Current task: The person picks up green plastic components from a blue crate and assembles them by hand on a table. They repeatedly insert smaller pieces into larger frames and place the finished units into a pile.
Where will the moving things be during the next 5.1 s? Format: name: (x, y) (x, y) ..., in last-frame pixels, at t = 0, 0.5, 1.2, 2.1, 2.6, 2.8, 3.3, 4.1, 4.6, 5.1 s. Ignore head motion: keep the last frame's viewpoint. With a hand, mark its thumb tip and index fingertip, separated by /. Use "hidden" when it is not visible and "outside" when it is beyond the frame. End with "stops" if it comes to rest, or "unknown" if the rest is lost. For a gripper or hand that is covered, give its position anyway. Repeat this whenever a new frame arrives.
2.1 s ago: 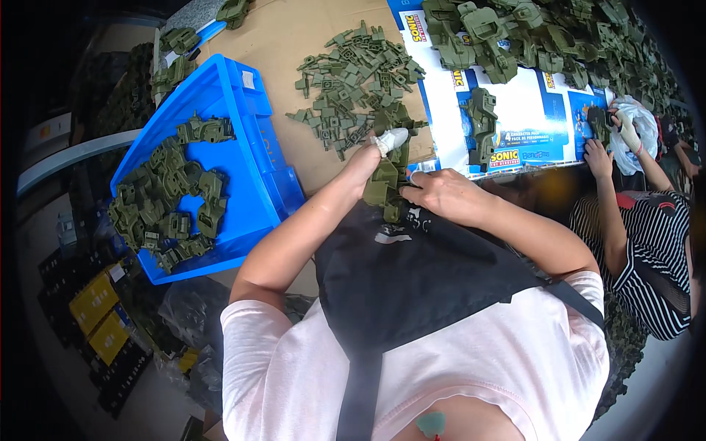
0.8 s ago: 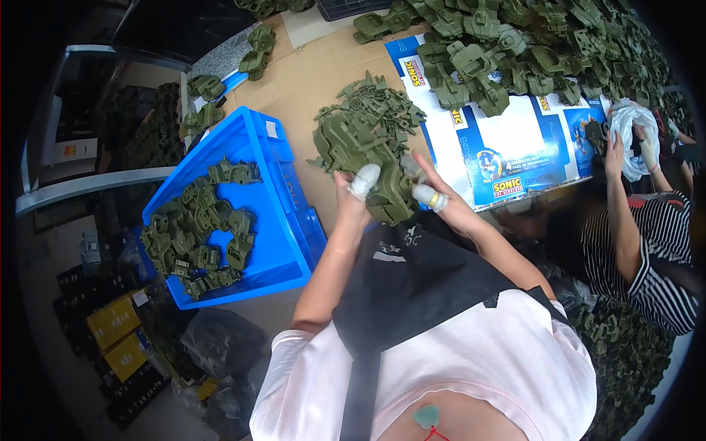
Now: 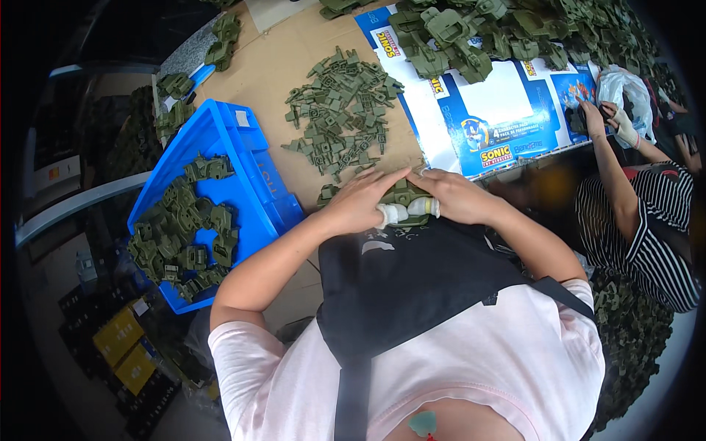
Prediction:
green plastic toy body half: (375, 203) (374, 205) (389, 187) (402, 177) (412, 191) (413, 196) (427, 182) (501, 93) stops
green plastic toy body half: (384, 201) (382, 202) (391, 194) (403, 166) (422, 189) (424, 197) (436, 181) (507, 90) stops
green plastic toy body half: (210, 166) (210, 166) (210, 166) (210, 166) (210, 166) (210, 166) (210, 166) (222, 164) (285, 149) (314, 163)
green plastic toy body half: (210, 172) (210, 172) (210, 172) (210, 172) (210, 172) (210, 172) (210, 172) (221, 169) (306, 168) (442, 121)
left hand: (376, 211)/(408, 167) (375, 207)/(400, 169) (378, 215)/(360, 160) (381, 174)/(374, 126) (392, 198)/(395, 146) (365, 226)/(351, 152) (397, 199)/(389, 153) (223, 156)/(210, 190) (309, 194)/(246, 157) (320, 184)/(303, 152)
right hand: (426, 202)/(411, 171) (422, 210)/(404, 177) (419, 188)/(415, 131) (401, 192)/(406, 105) (434, 201)/(424, 162) (439, 198)/(431, 162) (456, 197)/(460, 162) (493, 128)/(506, 102) (342, 197)/(332, 134) (457, 157)/(457, 123)

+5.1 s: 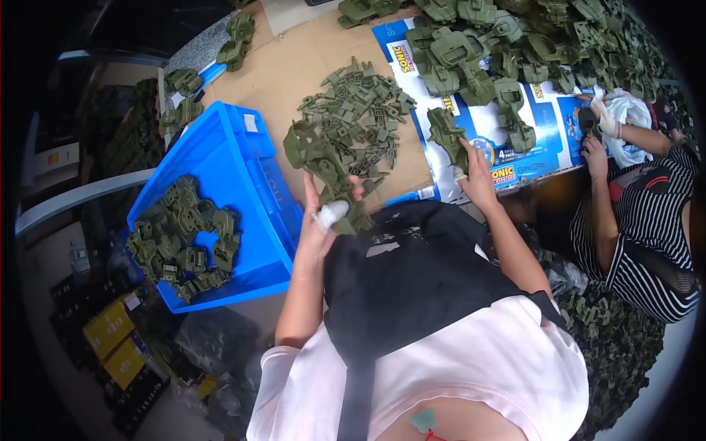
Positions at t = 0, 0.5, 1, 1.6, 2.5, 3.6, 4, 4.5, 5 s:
green plastic toy body half: (325, 176) (329, 181) (361, 199) (367, 209) (375, 202) (353, 170) (372, 158) (376, 178) (408, 217)
green plastic toy body half: (450, 140) (454, 146) (454, 146) (454, 146) (454, 146) (453, 143) (410, 154) (396, 185) (423, 218)
small green plastic insert: hidden (390, 146) (396, 172) (392, 178) hidden hidden hidden hidden hidden
left hand: (333, 199)/(315, 164) (313, 182)/(330, 163) (375, 197)/(372, 160) (388, 218)/(381, 178) (367, 172)/(375, 173) (346, 163)/(353, 155) (388, 160)/(362, 132) (367, 151)/(366, 137) (390, 221)/(417, 181)
right hand: (462, 175)/(464, 142) (386, 138)/(395, 132) (427, 186)/(403, 166) (424, 184)/(395, 174) (421, 216)/(403, 211) (452, 185)/(449, 152) (424, 189)/(431, 149) (408, 201)/(404, 161) (433, 219)/(415, 184)

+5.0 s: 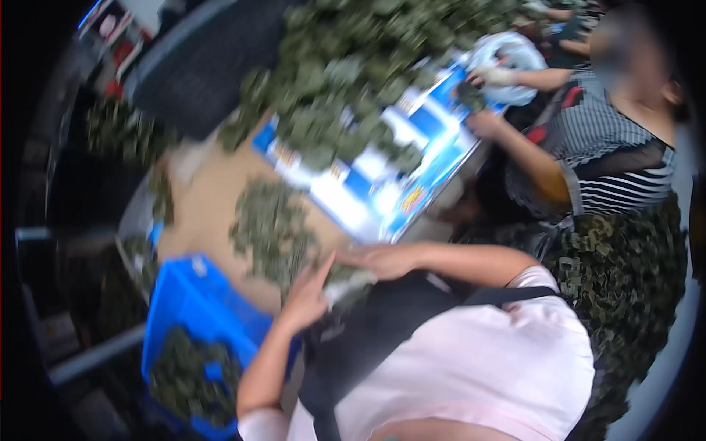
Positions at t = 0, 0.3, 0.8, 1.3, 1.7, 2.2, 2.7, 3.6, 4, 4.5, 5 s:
green plastic toy body half: (344, 284) (332, 293) (332, 293) (332, 290) (336, 286) (334, 288) (349, 267) (308, 253) (331, 277) (335, 266) (426, 125)
green plastic toy body half: (351, 281) (339, 287) (339, 288) (339, 285) (342, 281) (340, 284) (352, 273) (316, 249) (338, 275) (339, 272) (428, 122)
left hand: (331, 296)/(333, 255) (332, 301)/(340, 258) (337, 296)/(343, 260) (329, 294)/(338, 254) (329, 292)/(338, 252) (338, 293)/(342, 255) (336, 298)/(317, 261) (313, 282)/(266, 250) (327, 283)/(316, 256) (317, 296)/(292, 265) (223, 292)/(198, 286)
right hand: (364, 275)/(335, 257) (372, 279)/(348, 256) (366, 282)/(347, 260) (367, 276)/(348, 251) (367, 271)/(347, 250) (356, 277)/(346, 261) (394, 246)/(379, 221) (327, 257)/(302, 217) (356, 267)/(306, 246) (370, 269)/(354, 236) (440, 144)/(450, 126)

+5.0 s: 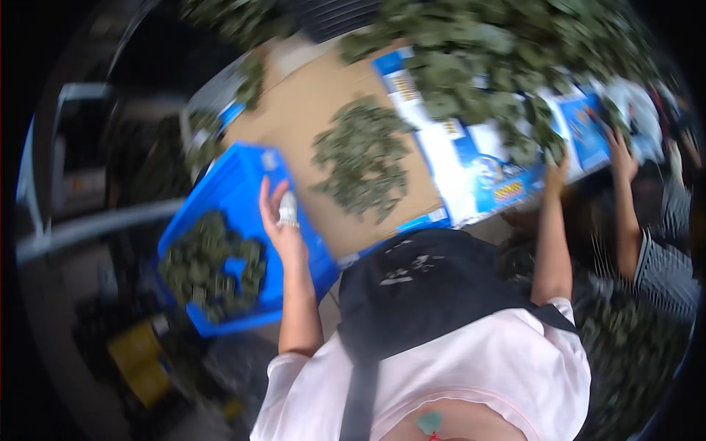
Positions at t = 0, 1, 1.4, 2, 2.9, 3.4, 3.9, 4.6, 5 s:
green plastic toy body half: hidden (256, 165) (359, 127) (388, 152) (276, 177) (348, 194) (377, 214) (379, 230) (384, 233)
green plastic toy body half: hidden (271, 176) (370, 144) (423, 165) (471, 165) stops
small green plastic insert: hidden hidden hidden hidden hidden (412, 139) (433, 188) (424, 196) (418, 202)
left hand: (290, 197)/(265, 181) (270, 175)/(217, 169) (366, 173)/(322, 134) (393, 175)/(362, 137) (284, 179)/(250, 176) (335, 197)/(342, 169) (382, 198)/(385, 179) (387, 227)/(390, 195) (401, 236)/(401, 198)
right hand: (548, 154)/(563, 143) (330, 230)/(311, 166) (384, 177)/(392, 130) (450, 182)/(435, 151) (417, 155)/(415, 139) (420, 148)/(419, 133) (454, 216)/(447, 207) (444, 216)/(427, 204) (444, 213)/(423, 205)

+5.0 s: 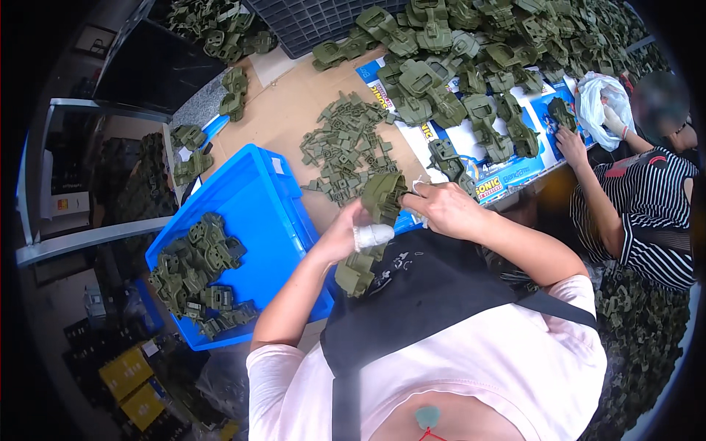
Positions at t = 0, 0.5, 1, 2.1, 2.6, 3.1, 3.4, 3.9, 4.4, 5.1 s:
green plastic toy body half: (370, 232) (364, 227) (363, 217) (366, 220) (384, 225) (359, 212) (361, 187) (340, 180) (389, 235) (403, 224)
green plastic toy body half: (451, 165) (451, 165) (451, 165) (451, 165) (451, 165) (443, 161) (416, 162) (369, 197) (401, 235) (412, 224)
small green plastic insert: (402, 198) (387, 197) (378, 180) hidden hidden hidden hidden hidden hidden hidden
small green plastic insert: hidden hidden hidden (412, 194) (396, 251) hidden hidden hidden hidden hidden
left hand: (387, 233)/(384, 196) (381, 226)/(378, 193) (376, 216)/(369, 185) (350, 197)/(369, 198) (385, 201)/(386, 196) (350, 194)/(356, 185) (363, 187)/(346, 168) (359, 190)/(339, 169) (389, 249)/(407, 209) (375, 241)/(372, 196)
right hand: (427, 208)/(407, 201) (409, 203)/(391, 197) (405, 188)/(378, 181) (414, 204)/(420, 193) (422, 246)/(402, 245) (439, 194)/(446, 154) (422, 206)/(429, 166) (396, 214)/(396, 181) (423, 246)/(408, 217) (444, 228)/(432, 204)

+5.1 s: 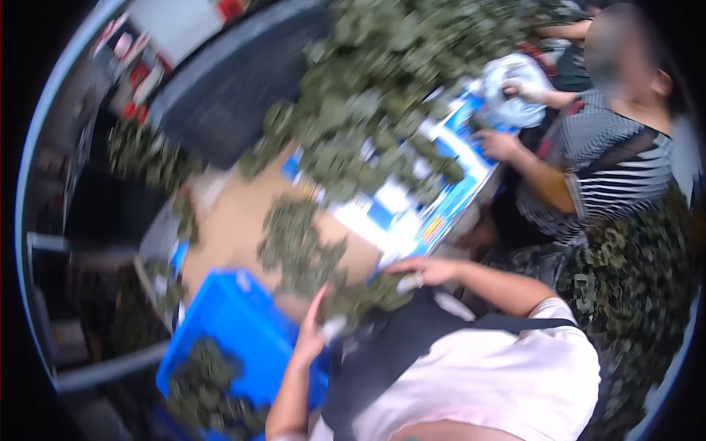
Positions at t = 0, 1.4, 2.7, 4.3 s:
green plastic toy body half: (364, 300) (379, 302) (462, 133) hidden
green plastic toy body half: (373, 295) (379, 304) (460, 131) hidden
green plastic toy body half: hidden hidden (225, 353) (322, 309)
green plastic toy body half: hidden hidden (226, 357) (352, 234)
left hand: (345, 324)/(328, 286) (379, 315)/(361, 279) (231, 367)/(222, 371) (318, 302)/(314, 285)
right hand: (401, 288)/(384, 271) (402, 301)/(358, 279) (448, 167)/(455, 139) (346, 275)/(332, 264)

